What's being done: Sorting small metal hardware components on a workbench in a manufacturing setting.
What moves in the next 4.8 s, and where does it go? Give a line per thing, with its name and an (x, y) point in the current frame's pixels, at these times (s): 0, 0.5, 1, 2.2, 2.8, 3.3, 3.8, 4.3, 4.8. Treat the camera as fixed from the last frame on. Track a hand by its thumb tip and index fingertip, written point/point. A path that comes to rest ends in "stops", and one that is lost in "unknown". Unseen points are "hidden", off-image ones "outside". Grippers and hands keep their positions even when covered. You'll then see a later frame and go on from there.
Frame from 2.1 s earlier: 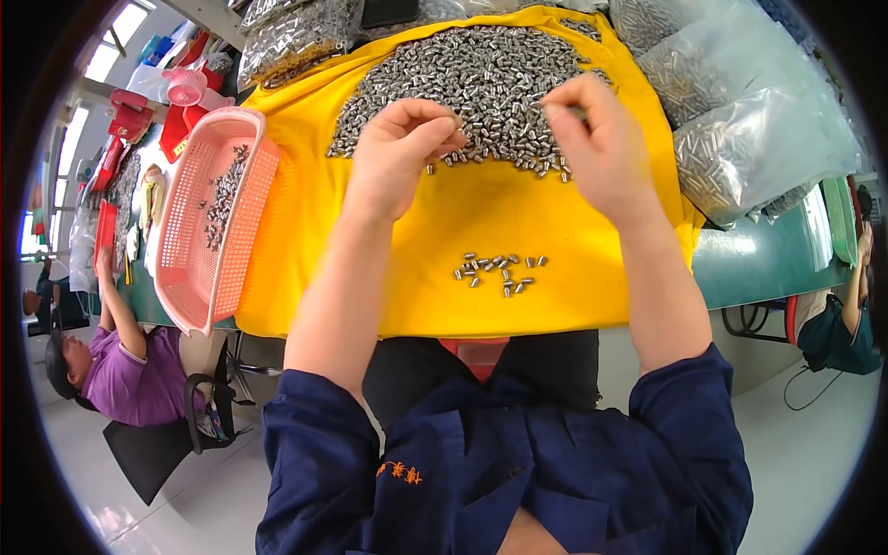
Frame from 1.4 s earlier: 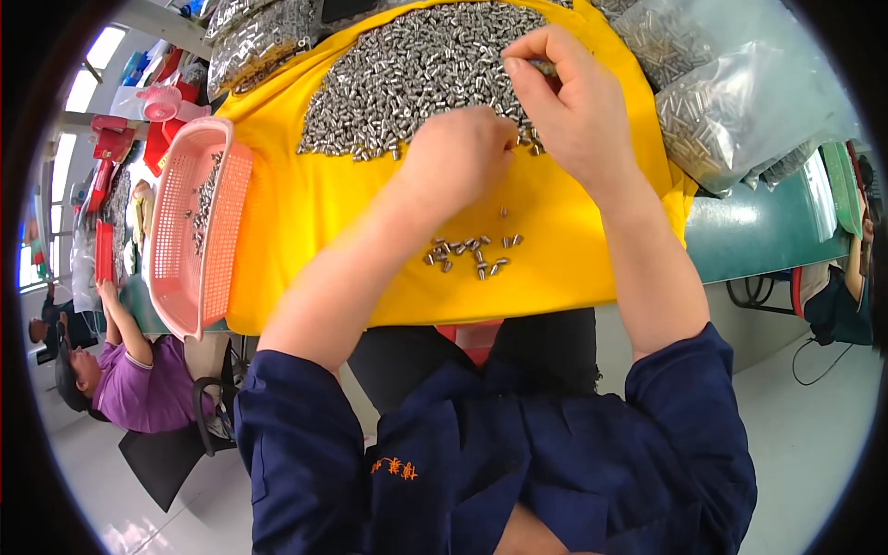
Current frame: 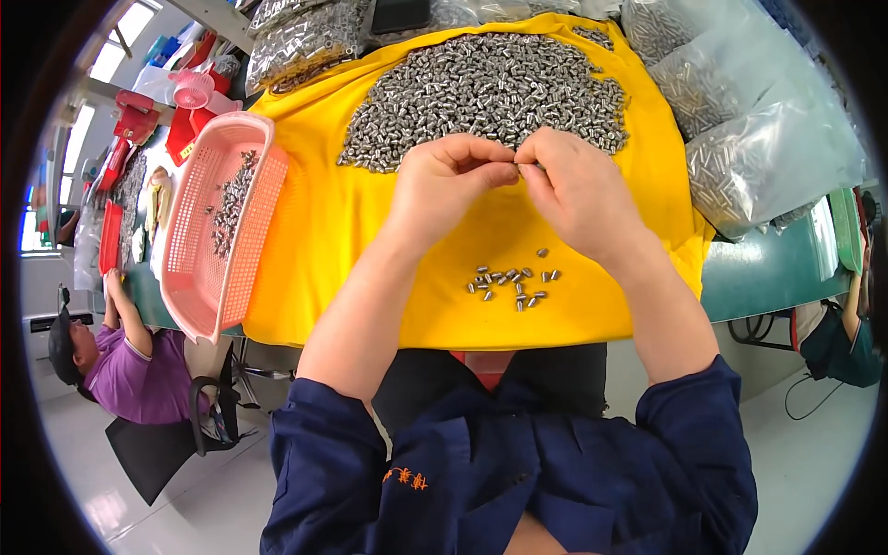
thin metal pin tool: (524, 162) (536, 147) (526, 155) (567, 119) (554, 138) (528, 152) (539, 146) (532, 147) (526, 153)
small metal ferrule: (515, 164) (494, 145) (507, 155) hidden hidden hidden hidden hidden hidden
left hand: (506, 168)/(507, 156) (482, 149)/(489, 141) (492, 153)/(500, 144) (516, 175)/(505, 165) (500, 155)/(507, 149) (494, 149)/(506, 141) (497, 162)/(500, 150) (482, 143)/(494, 132) (501, 150)/(510, 140)
right hand: (528, 166)/(533, 162) (539, 151)/(541, 141) (530, 157)/(528, 154) (561, 125)/(560, 117) (548, 141)/(548, 137) (534, 158)/(536, 155) (536, 151)/(540, 148) (531, 152)/(530, 145) (531, 154)/(532, 151)

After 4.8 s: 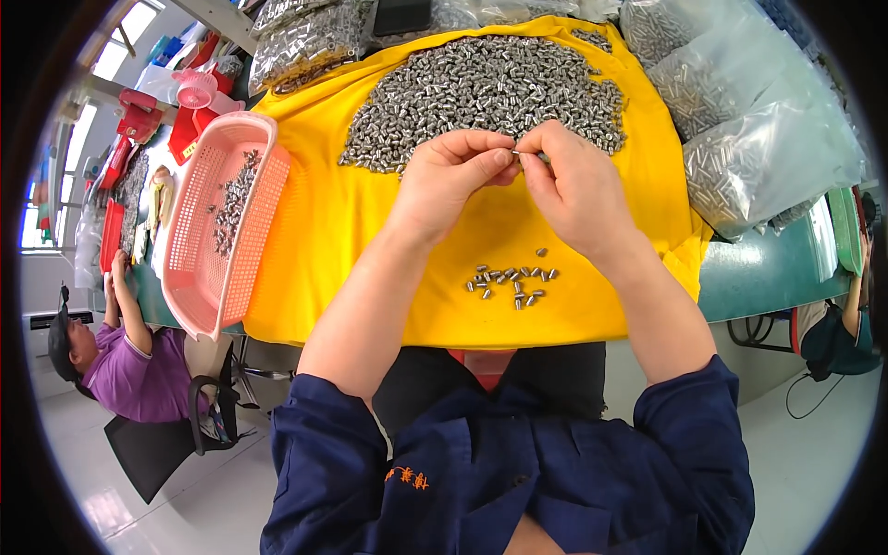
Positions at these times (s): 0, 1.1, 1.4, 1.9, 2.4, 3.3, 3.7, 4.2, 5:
thin metal pin tool: (524, 154) (560, 123) (550, 139) (533, 153) (524, 157) (531, 150) (525, 155) (576, 117) (556, 139)
small metal ferrule: hidden hidden (515, 154) (513, 154) (511, 158) (510, 150) (510, 154) (536, 267) (529, 256)
left hand: (500, 151)/(509, 142) (532, 180)/(521, 173) (508, 158)/(510, 148) (506, 157)/(507, 145) (496, 161)/(498, 151) (494, 150)/(502, 139) (499, 154)/(505, 144) (516, 262)/(527, 255) (518, 164)/(522, 153)
right hand: (529, 156)/(530, 153) (554, 127)/(553, 120) (546, 142)/(546, 138) (534, 157)/(535, 154) (526, 158)/(530, 154) (534, 153)/(531, 147) (530, 156)/(534, 155) (567, 120)/(568, 113) (553, 143)/(552, 142)

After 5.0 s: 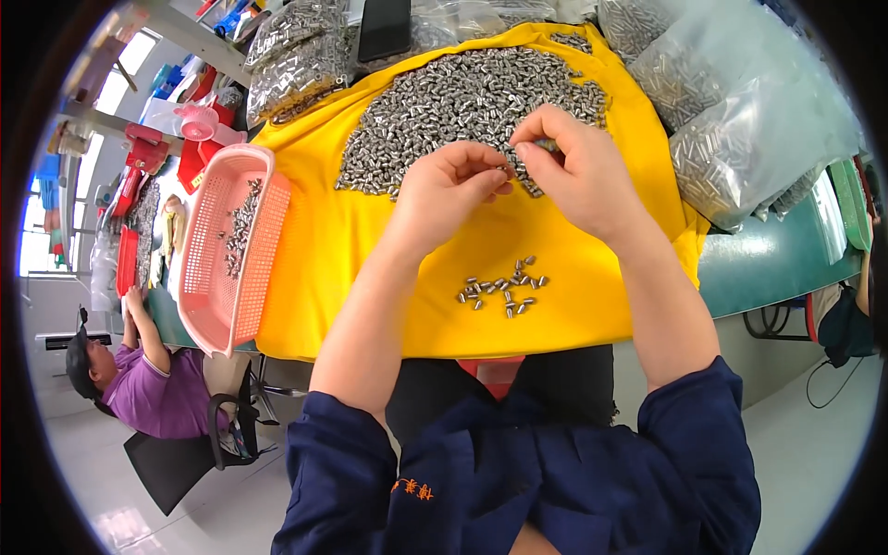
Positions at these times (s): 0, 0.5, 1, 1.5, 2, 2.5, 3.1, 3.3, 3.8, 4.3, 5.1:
thin metal pin tool: (531, 144) (509, 161) (518, 151) (513, 153) (508, 158) (558, 113) (556, 114) (547, 118) (527, 150) (512, 159) (527, 143)
small metal ferrule: (505, 169) (491, 163) (485, 161) (485, 155) (487, 159) (473, 180) (495, 264) stops
left hand: (499, 173)/(503, 162) (485, 167)/(490, 156) (478, 168)/(485, 156) (476, 157)/(484, 146) (478, 160)/(486, 148) (465, 171)/(470, 166) (533, 191)/(526, 186) (532, 195)/(529, 192) (483, 162)/(489, 145) (489, 163)/(494, 150) (481, 163)/(490, 151)
right hand: (528, 149)/(528, 148) (511, 162)/(514, 160) (520, 155)/(519, 153) (513, 159)/(512, 153) (513, 161)/(510, 155) (551, 118)/(550, 113) (545, 118)/(544, 107) (541, 120)/(540, 114) (518, 154)/(518, 150) (514, 159)/(518, 158) (525, 145)/(525, 140)

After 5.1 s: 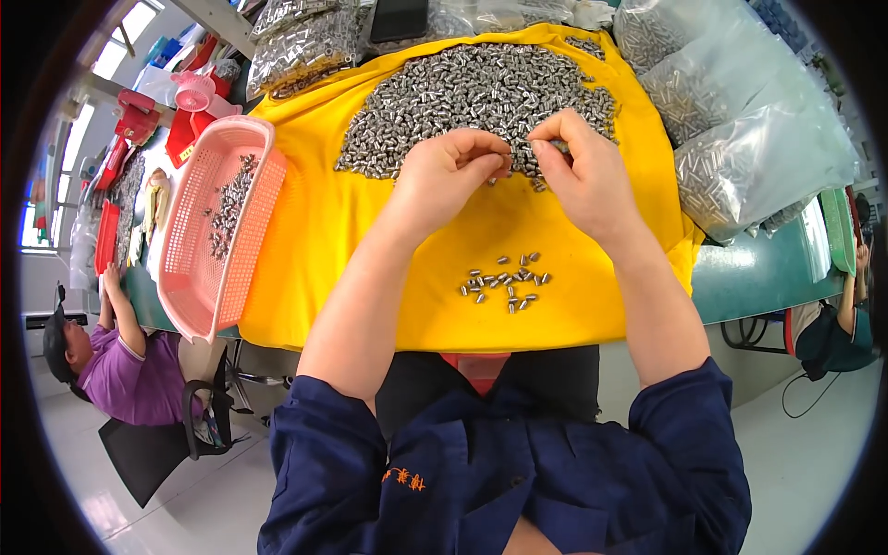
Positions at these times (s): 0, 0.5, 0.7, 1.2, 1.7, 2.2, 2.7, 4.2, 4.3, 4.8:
thin metal pin tool: (544, 143) (534, 149) (534, 148) (531, 143) (577, 161) (561, 210) (524, 149) (511, 168) (510, 168) (519, 159)
small bunch of metal parts: (505, 284) (505, 284) (505, 284) (505, 284) (513, 278) (488, 291) stops
small metal ferrule: (506, 157) (502, 138) (510, 144) (510, 142) hidden hidden hidden hidden hidden hidden
left hand: (493, 158)/(502, 147) (487, 140)/(498, 130) (494, 145)/(508, 135) (498, 146)/(505, 136) (531, 284)/(539, 263) (510, 298)/(509, 289) (490, 189)/(488, 180) (493, 173)/(494, 163) (490, 174)/(491, 162) (478, 161)/(485, 149)
right hand: (542, 145)/(542, 140) (532, 153)/(531, 146) (533, 151)/(530, 145) (533, 144)/(533, 141) (569, 164)/(567, 159) (556, 220)/(553, 212) (526, 156)/(517, 149) (513, 172)/(516, 167) (510, 171)/(513, 166) (517, 161)/(518, 157)

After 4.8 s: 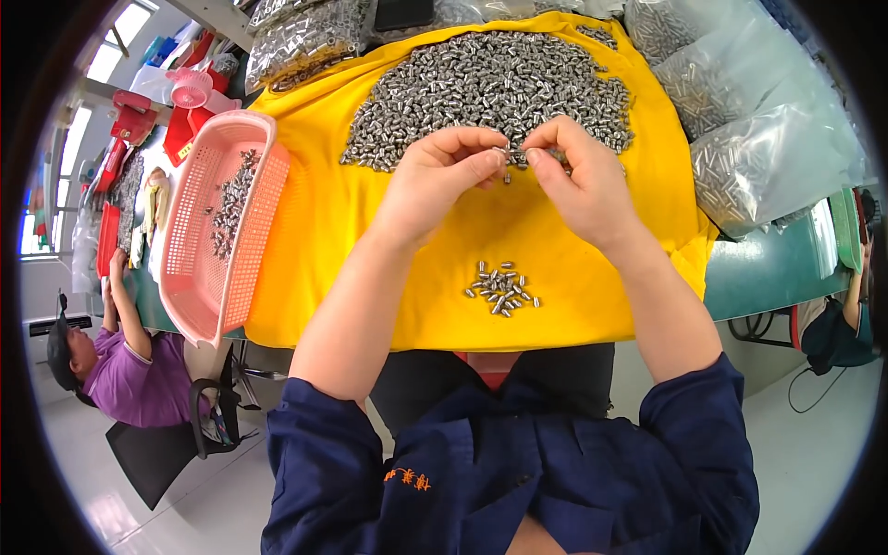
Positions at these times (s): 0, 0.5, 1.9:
small metal ferrule: (504, 151) (515, 160) (544, 271)

